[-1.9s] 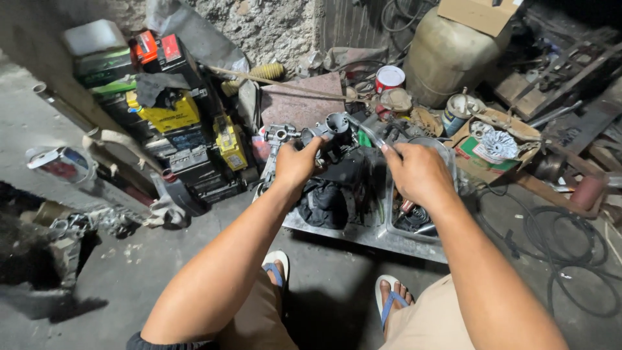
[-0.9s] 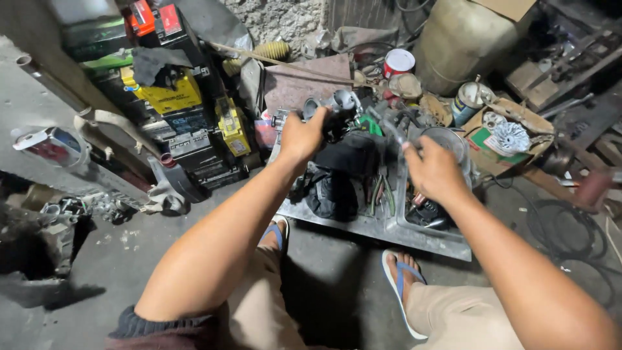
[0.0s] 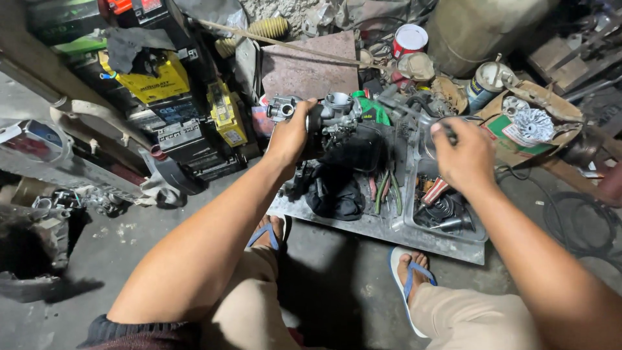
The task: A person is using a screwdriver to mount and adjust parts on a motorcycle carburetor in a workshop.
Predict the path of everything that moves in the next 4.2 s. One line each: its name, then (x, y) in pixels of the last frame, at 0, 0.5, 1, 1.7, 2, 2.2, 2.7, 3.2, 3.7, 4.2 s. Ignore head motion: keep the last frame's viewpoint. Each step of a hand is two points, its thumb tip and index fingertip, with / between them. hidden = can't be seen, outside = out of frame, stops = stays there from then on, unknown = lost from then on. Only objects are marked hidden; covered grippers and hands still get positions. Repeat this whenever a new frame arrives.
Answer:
silver metal carburetor: (330, 119) (341, 121) (337, 115) (340, 107) (346, 119) (342, 110) (347, 107) (342, 102) stops
slim toothbrush-like tool: (423, 118) (401, 125) (408, 117) (398, 125) (380, 139) (394, 128) (403, 130) (399, 122) (399, 120) (402, 117)
left hand: (317, 101)/(307, 126) (330, 104)/(313, 116) (323, 99)/(299, 106) (334, 100)/(308, 104) (333, 104)/(317, 110) (332, 100)/(313, 106) (343, 103)/(318, 101) (339, 99)/(311, 98) (342, 99)/(315, 98) (336, 100)/(311, 104)
right hand: (434, 130)/(438, 126) (414, 128)/(428, 122) (424, 120)/(445, 111) (420, 133)/(434, 126) (394, 142)/(407, 134) (410, 132)/(428, 127) (415, 133)/(436, 128) (419, 129)/(433, 120) (415, 128)/(433, 117) (419, 128)/(436, 115)

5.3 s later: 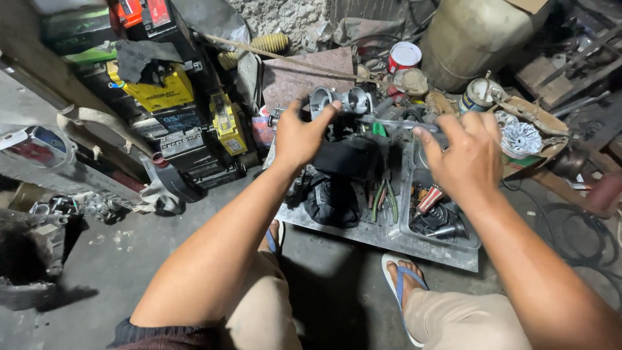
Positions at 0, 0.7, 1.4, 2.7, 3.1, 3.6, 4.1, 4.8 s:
silver metal carburetor: (341, 107) (341, 106) (349, 111) stops
slim toothbrush-like tool: (402, 124) (396, 128) (399, 133) (400, 129) (400, 131) (396, 130) (394, 139) (397, 135)
left hand: (339, 102)/(311, 102) (337, 103)/(311, 102) (346, 111)/(316, 107) (347, 106)/(322, 106) (343, 106)/(317, 105) (351, 112)/(321, 104) stops
right hand: (420, 136)/(437, 126) (414, 137)/(429, 130) (411, 138)/(428, 133) (415, 137)/(433, 128) (410, 139)/(431, 133) (413, 140)/(425, 132) (405, 144)/(420, 139) (406, 140)/(424, 135)

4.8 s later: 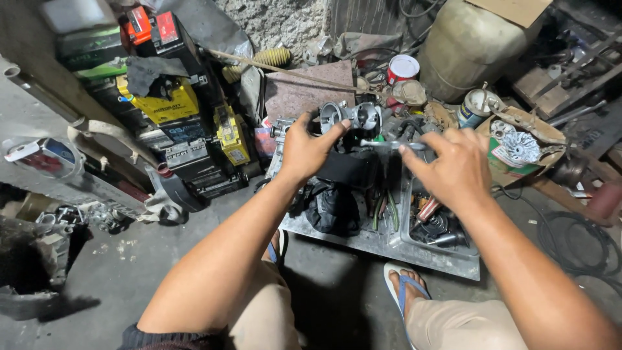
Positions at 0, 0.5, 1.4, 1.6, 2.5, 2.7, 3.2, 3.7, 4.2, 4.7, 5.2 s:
silver metal carburetor: (350, 122) (352, 122) (357, 124) (348, 122) (333, 122) (340, 123) (340, 122) (345, 122) (349, 120) (338, 115) (345, 117)
slim toothbrush-like tool: (395, 145) (397, 144) (386, 151) (398, 145) (386, 169) (384, 181) (414, 123) (402, 130) (408, 128) (401, 126) (395, 136)
left hand: (345, 123)/(318, 116) (347, 122)/(319, 116) (350, 127)/(324, 118) (347, 127)/(319, 117) (328, 148)/(305, 119) (327, 151)/(313, 117) (333, 150)/(318, 115) (339, 151)/(323, 116) (342, 147)/(329, 108) (326, 145)/(309, 112) (338, 148)/(324, 110)
right hand: (403, 150)/(420, 145) (405, 151)/(425, 142) (394, 156)/(410, 149) (411, 150)/(433, 141) (401, 182)/(400, 174) (400, 189)/(398, 183) (430, 140)/(435, 149) (419, 149)/(425, 144) (420, 147)/(424, 142) (421, 143)/(422, 141) (414, 145)/(422, 143)

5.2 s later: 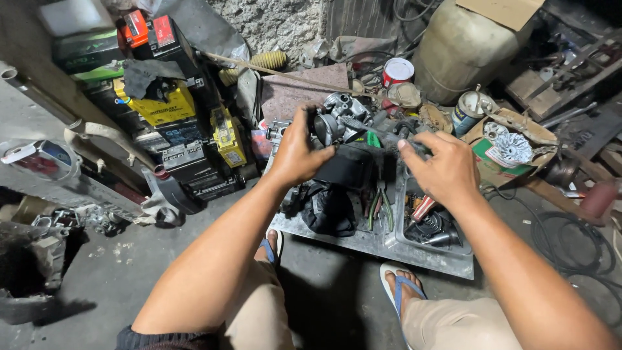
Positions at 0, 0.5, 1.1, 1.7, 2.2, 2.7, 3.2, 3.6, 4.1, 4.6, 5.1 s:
silver metal carburetor: (338, 119) (338, 119) (345, 127) (347, 129) (345, 132) (347, 132) (349, 135) (350, 130) (341, 127) stops
slim toothbrush-like tool: (387, 137) (393, 126) (378, 134) (389, 131) (379, 136) (387, 128) (386, 134) (391, 129) (380, 136) (379, 138) (390, 133)
left hand: (331, 149)/(317, 111) (333, 149)/(315, 115) (340, 155)/(327, 119) (344, 158)/(327, 124) (341, 158)/(325, 123) (341, 163)/(328, 124) (341, 166)/(337, 127) (345, 160)/(336, 119) (341, 152)/(321, 118) (337, 144)/(312, 117) (341, 139)/(314, 117)
right hand: (405, 145)/(413, 143) (408, 139)/(415, 140) (395, 151)/(402, 148) (402, 145)/(407, 145) (394, 151)/(402, 147) (397, 147)/(408, 144) (399, 150)/(408, 148) (403, 145)/(410, 146) (396, 151)/(401, 150) (396, 151)/(403, 150) (402, 149)/(412, 147)

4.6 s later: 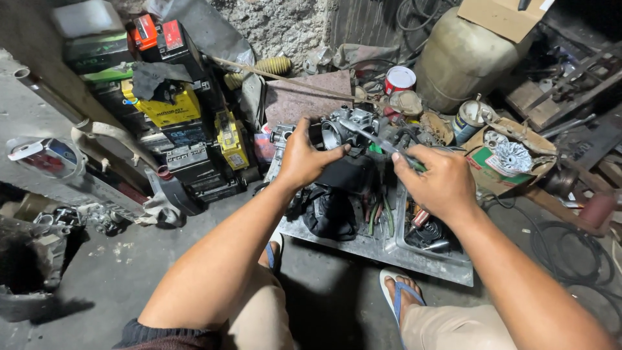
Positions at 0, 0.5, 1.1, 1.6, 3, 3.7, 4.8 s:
slim toothbrush-like tool: (382, 144) (393, 140) (383, 145) (380, 153) (395, 141) (398, 137) (407, 128)
right hand: (399, 157)/(406, 157) (405, 155)/(414, 154) (397, 162)/(405, 160) (393, 167)/(402, 168) (406, 158)/(412, 159) (412, 155)/(420, 154) (419, 148)/(431, 148)

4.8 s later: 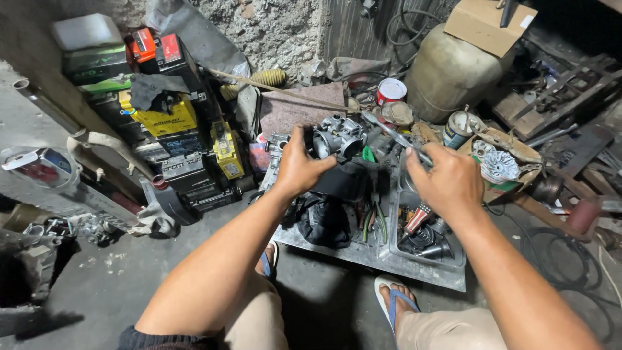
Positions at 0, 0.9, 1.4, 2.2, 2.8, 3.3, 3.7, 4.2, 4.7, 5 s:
silver metal carburetor: (336, 138) (345, 141) (351, 143) (331, 139) (326, 129) (333, 132) (313, 123) (330, 134) (324, 133) (330, 136)
slim toothbrush-like tool: (398, 137) (397, 138) (396, 143) (378, 173) (377, 177) (386, 143) (375, 142) stops
left hand: (330, 160)/(308, 135) (332, 166)/(317, 134) (341, 168)/(329, 130) (330, 146)/(304, 136) (320, 123)/(309, 134) (324, 130)/(302, 133) (303, 122)/(292, 128) (331, 140)/(303, 130) (325, 133)/(299, 133) (327, 132)/(306, 137)
right hand: (409, 157)/(421, 156) (410, 157)/(415, 159) (411, 160)/(410, 162) (385, 191)/(390, 191) (385, 195)/(389, 192) (398, 161)/(397, 155) (394, 166)/(396, 160) (394, 163)/(395, 156) (391, 167)/(394, 162) (391, 167)/(392, 162)

